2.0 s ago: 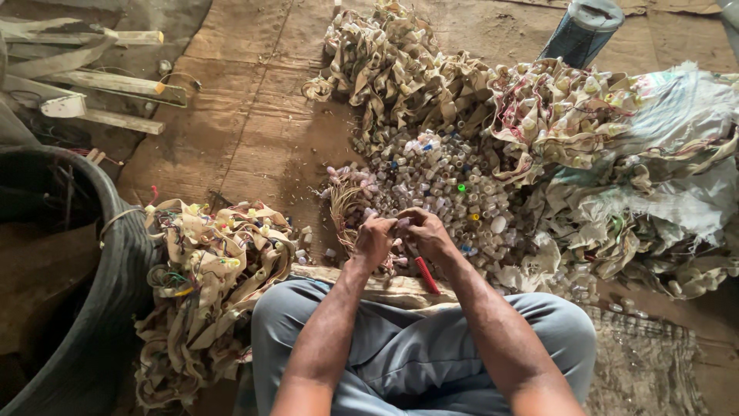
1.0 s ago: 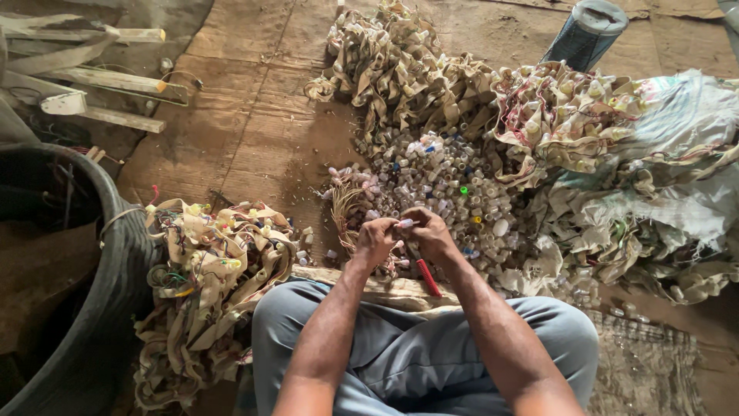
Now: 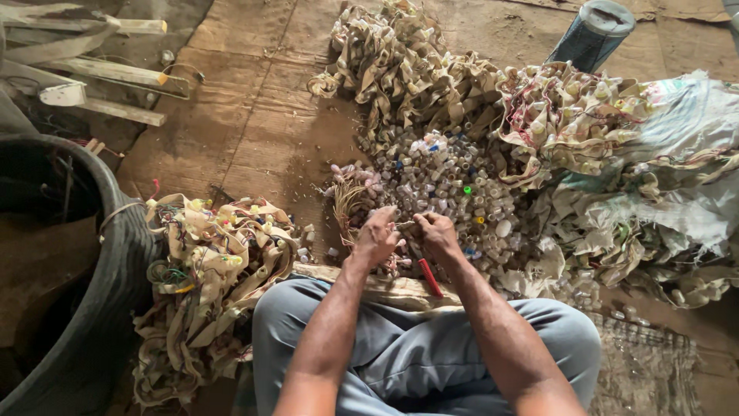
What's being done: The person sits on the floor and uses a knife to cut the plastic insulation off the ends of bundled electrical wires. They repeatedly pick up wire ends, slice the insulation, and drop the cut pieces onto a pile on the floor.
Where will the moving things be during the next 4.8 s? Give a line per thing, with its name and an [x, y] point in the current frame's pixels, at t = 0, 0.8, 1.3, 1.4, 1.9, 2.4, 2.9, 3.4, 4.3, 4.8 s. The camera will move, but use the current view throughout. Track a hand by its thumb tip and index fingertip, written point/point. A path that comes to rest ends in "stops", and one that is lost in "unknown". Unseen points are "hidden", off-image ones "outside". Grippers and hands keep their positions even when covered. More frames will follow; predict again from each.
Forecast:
red-handled cutting pliers: [423, 265] [422, 250] [415, 252] [415, 249] [414, 249] [412, 245] [428, 247] [422, 262] [427, 273] [427, 273]
short wire with pink cap: [403, 223] [389, 217] [381, 214] [380, 212] [384, 213] [382, 213] hidden hidden hidden hidden
left hand: [394, 227]/[394, 206] [387, 215]/[388, 213] [377, 213]/[376, 214] [377, 217]/[378, 212] [377, 219]/[382, 210] [381, 217]/[382, 211] [363, 200]/[365, 205] [379, 219]/[371, 211] [404, 236]/[405, 229] [401, 233]/[404, 222]
right hand: [416, 215]/[412, 223] [417, 265]/[426, 270] [413, 264]/[419, 261] [408, 263]/[414, 258] [409, 262]/[415, 257] [411, 257]/[401, 254] [415, 245]/[427, 265] [416, 270]/[429, 281] [413, 217]/[413, 232] [418, 230]/[413, 216]

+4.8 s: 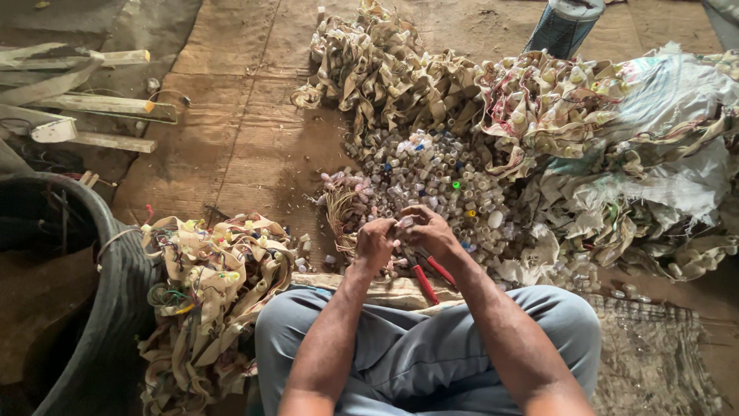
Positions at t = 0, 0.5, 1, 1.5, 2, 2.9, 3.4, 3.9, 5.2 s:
red-handled cutting pliers: [423, 268] [423, 268] [423, 268] [423, 268] [423, 268] [411, 240] [400, 243] stops
short wire with pink cap: [402, 223] [400, 225] [400, 225] [403, 229] [401, 225] [365, 208] [362, 209] [364, 209] [369, 211]
left hand: [393, 233]/[395, 221] [397, 229]/[396, 225] [390, 228]/[389, 208] [394, 243]/[401, 224] [394, 226]/[393, 229] [361, 208]/[369, 211] [349, 204]/[364, 212] [357, 209]/[361, 217] [362, 215]/[364, 221]
right hand: [409, 228]/[404, 215] [409, 222]/[405, 222] [410, 221]/[405, 223] [404, 229]/[401, 229] [408, 223]/[408, 215] [408, 251]/[412, 250] [408, 259]/[405, 253] [408, 263]/[402, 256] [396, 255]/[399, 259]

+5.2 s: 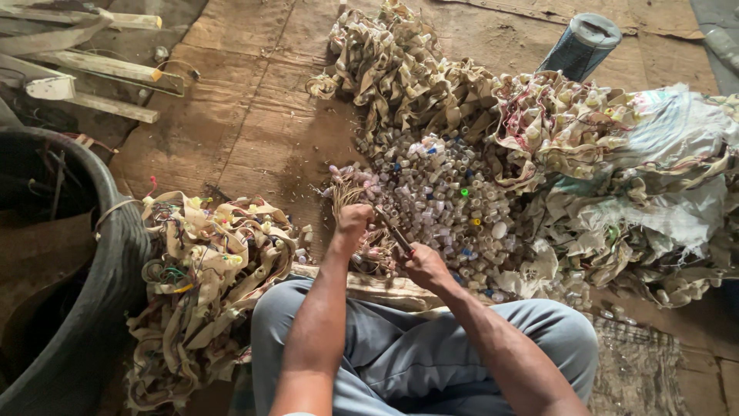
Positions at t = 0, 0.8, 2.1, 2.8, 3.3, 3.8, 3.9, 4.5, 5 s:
red-handled cutting pliers: [403, 244] [409, 235] [407, 244] [433, 231] [425, 239] [434, 250] [433, 252] [434, 283] [434, 283]
bundle of tan wires with pink caps: [349, 196] [349, 196] [349, 196] [349, 196] [349, 196] [349, 196] [349, 196] [366, 229] [363, 223]
left hand: [367, 213]/[369, 219] [375, 204]/[382, 208] [372, 211]/[373, 208] [378, 209]/[381, 208] [368, 204]/[367, 188] [382, 222]/[387, 227] [367, 213]/[374, 214] [349, 205]/[354, 204] [343, 199]/[350, 199]
right hand: [399, 256]/[402, 260] [404, 246]/[410, 253] [402, 248]/[405, 237] [420, 229]/[427, 245] [418, 244]/[421, 252] [428, 254]/[434, 250] [428, 254]/[435, 248] [398, 255]/[404, 230] [382, 265]/[393, 254]

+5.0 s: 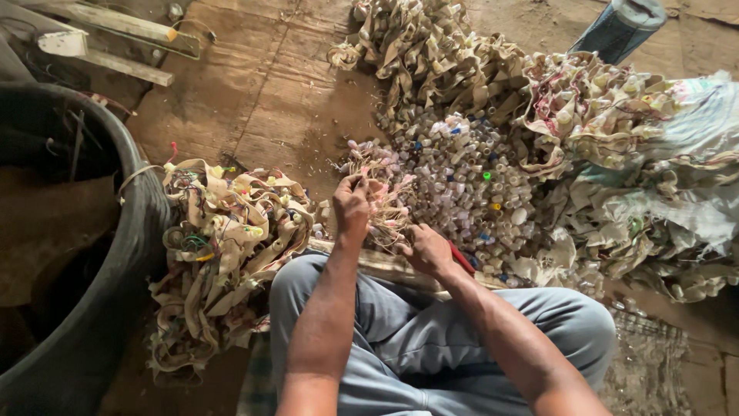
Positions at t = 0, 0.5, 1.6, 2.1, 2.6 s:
bundle of tan wires with pink caps: [382, 203] [391, 186] [442, 199] [392, 197] [386, 204]
left hand: [365, 177]/[371, 177] [351, 163]/[352, 149] [416, 190]/[422, 187] [365, 173]/[366, 169] [397, 221]/[391, 210]
right hand: [398, 247]/[411, 236] [430, 203]/[422, 200] [465, 204]/[472, 187] [433, 243]/[426, 227] [418, 224]/[429, 204]

